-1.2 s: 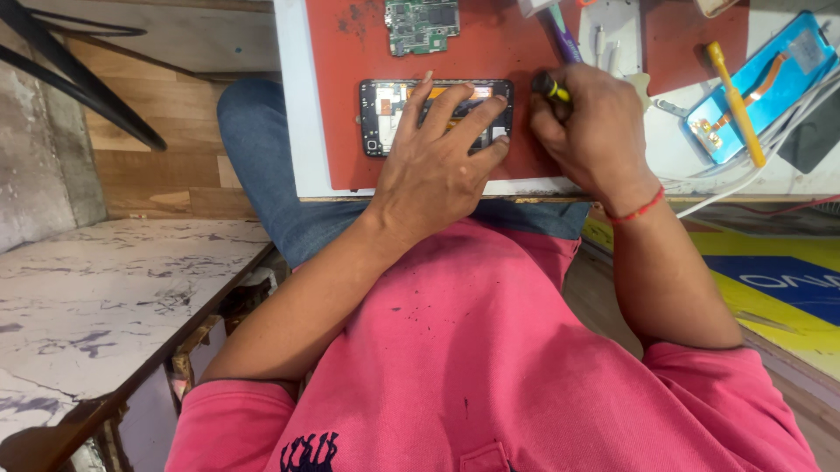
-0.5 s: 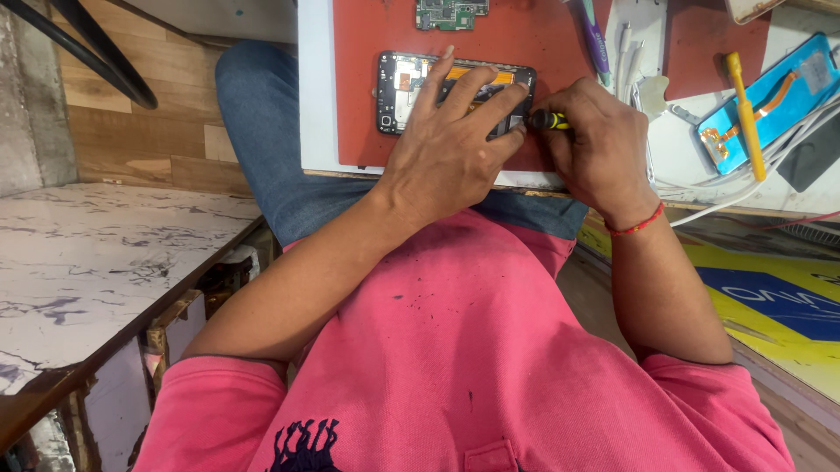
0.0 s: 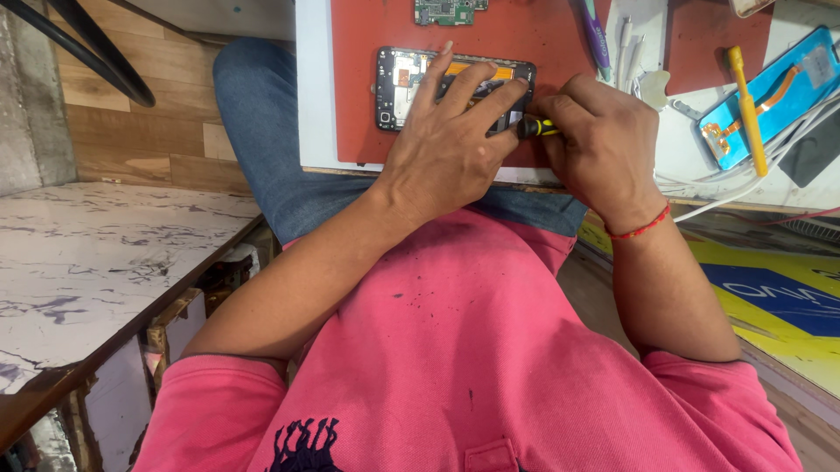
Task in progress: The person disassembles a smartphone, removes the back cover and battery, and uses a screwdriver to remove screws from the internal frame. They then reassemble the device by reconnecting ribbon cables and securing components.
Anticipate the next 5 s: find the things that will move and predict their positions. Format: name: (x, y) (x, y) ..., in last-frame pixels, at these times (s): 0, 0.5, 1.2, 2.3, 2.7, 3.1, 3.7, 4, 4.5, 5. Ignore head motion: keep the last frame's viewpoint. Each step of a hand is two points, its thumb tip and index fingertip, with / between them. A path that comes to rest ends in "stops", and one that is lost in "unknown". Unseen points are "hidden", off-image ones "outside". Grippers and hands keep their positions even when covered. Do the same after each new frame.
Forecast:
yellow and black screwdriver: (543, 127) (557, 129) (635, 99) (614, 110) (612, 108) (598, 121) (611, 89) (611, 117) (612, 128) (611, 118)
left hand: (501, 143)/(505, 140) (502, 141)/(515, 134) (504, 145)/(520, 133) (506, 141)/(521, 134) (506, 141)/(520, 134) (500, 147)/(522, 132) (501, 150)/(522, 132) (506, 157)/(524, 133) (506, 162)/(527, 130) (510, 155)/(493, 153)
right hand: (550, 127)/(536, 108) (549, 128)/(535, 107) (622, 92)/(727, 78) (600, 110)/(682, 110) (600, 112)/(680, 113) (573, 128)/(604, 115) (565, 107)/(592, 84) (578, 128)/(601, 109) (575, 121)/(599, 101) (584, 119)/(608, 99)

